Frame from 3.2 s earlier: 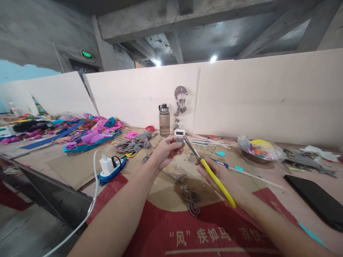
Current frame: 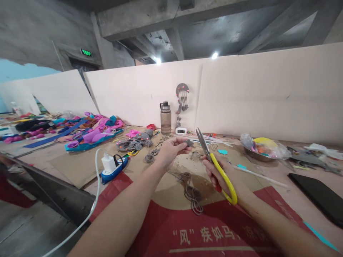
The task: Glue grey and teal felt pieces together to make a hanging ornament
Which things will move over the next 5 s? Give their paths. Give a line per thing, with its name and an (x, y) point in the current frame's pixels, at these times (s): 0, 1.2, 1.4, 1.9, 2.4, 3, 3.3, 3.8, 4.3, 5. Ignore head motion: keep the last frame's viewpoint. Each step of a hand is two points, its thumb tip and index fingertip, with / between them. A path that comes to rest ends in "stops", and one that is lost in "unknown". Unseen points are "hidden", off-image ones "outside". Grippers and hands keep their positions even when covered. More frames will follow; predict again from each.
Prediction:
scissors with yellow and red handles: (212, 158) (218, 153) (216, 153) (215, 154) (219, 155) (220, 154) (214, 153) (212, 159) (209, 162) (208, 162)
small grey felt piece: (189, 143) (203, 164) (201, 166) (201, 166) (203, 164) (202, 161) (192, 149) (183, 138) stops
left hand: (189, 144)/(187, 141) (202, 166)/(203, 158) (202, 167)/(203, 159) (201, 167)/(203, 159) (206, 165)/(204, 157) (202, 160)/(202, 153) (192, 148)/(190, 145) (183, 137)/(182, 134) stops
right hand: (203, 161)/(202, 159) (205, 163)/(206, 152) (204, 163)/(205, 154) (204, 164)/(204, 154) (207, 160)/(206, 153) (207, 160)/(208, 151) (204, 159)/(205, 155) (205, 164)/(207, 168) (204, 168)/(205, 174) (203, 168)/(203, 172)

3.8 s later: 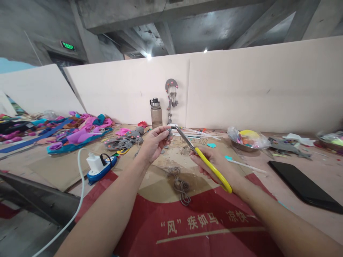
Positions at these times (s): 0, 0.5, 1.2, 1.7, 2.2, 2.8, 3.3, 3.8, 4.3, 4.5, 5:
small grey felt piece: (170, 133) (169, 133) (169, 133) (170, 134) (169, 133) (171, 134) (170, 136) (169, 132) (170, 133) (171, 134) (176, 136)
left hand: (170, 133)/(169, 129) (170, 132)/(169, 128) (170, 133)/(169, 128) (170, 133)/(169, 129) (170, 133)/(168, 131) (172, 134)/(169, 132) (171, 135)/(167, 132) (171, 135)/(167, 133) (173, 136)/(172, 135) (174, 137)/(174, 134) (178, 139)/(178, 135)

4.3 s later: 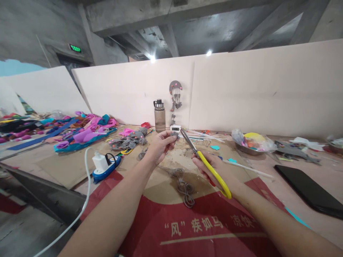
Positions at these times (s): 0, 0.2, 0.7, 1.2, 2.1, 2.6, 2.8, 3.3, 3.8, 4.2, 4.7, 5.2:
scissors with yellow and red handles: (200, 155) (200, 155) (203, 154) (202, 153) (193, 166) (187, 175) (193, 176) stops
small grey felt piece: (175, 134) (175, 135) (180, 138) (183, 138) (176, 134) (184, 141) (189, 145) (193, 151) stops
left hand: (178, 138)/(177, 136) (178, 138)/(179, 135) (182, 141)/(182, 137) (185, 141)/(181, 142) (178, 137)/(175, 140) (187, 144)/(182, 150) (191, 146)/(187, 153) (199, 155)/(192, 158) (199, 158)/(194, 159) (201, 156)/(193, 158) (198, 153)/(192, 156) (199, 157)/(190, 156)
right hand: (192, 158)/(196, 164) (192, 159)/(195, 164) (194, 156)/(194, 158) (193, 156)/(194, 158) (194, 170)/(195, 163) (191, 177)/(194, 175) (198, 159)/(196, 159) (197, 158)/(198, 160) (198, 159)/(202, 163) (199, 155)/(204, 161) (200, 154)/(197, 155) (201, 159)/(200, 161)

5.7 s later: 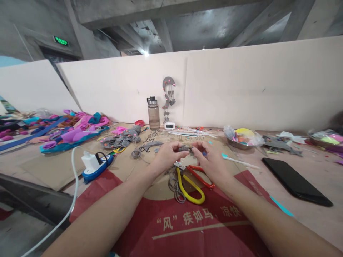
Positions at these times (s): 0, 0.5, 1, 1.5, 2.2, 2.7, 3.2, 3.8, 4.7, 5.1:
scissors with yellow and red handles: (184, 172) (184, 172) (184, 172) (184, 172) (184, 170) (184, 172) (184, 157) (199, 140) (192, 152) (194, 151)
small grey felt piece: (185, 149) (186, 149) (180, 143) (174, 137) (170, 136) (164, 131) (161, 130) (163, 130) (166, 134) (167, 134)
left hand: (190, 154)/(184, 155) (191, 153)/(187, 155) (183, 146)/(180, 149) (176, 140)/(173, 144) (173, 138)/(170, 141) (167, 133)/(163, 135) (163, 131)/(160, 132) (165, 132)/(161, 134) (169, 135)/(166, 138) (170, 137)/(164, 138)
right hand: (194, 149)/(191, 147) (195, 148)/(194, 152) (199, 144)/(200, 152) (191, 148)/(199, 160) (192, 160)/(187, 163) (190, 182)/(187, 176) (186, 163)/(189, 159) (196, 155)/(191, 143) stops

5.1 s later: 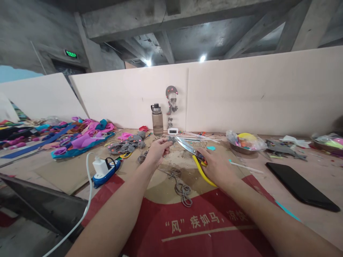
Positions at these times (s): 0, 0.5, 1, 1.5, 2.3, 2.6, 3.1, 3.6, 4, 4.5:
left hand: (175, 142)/(169, 144) (174, 144)/(170, 146) (172, 145)/(170, 147) (170, 145)/(167, 146) stops

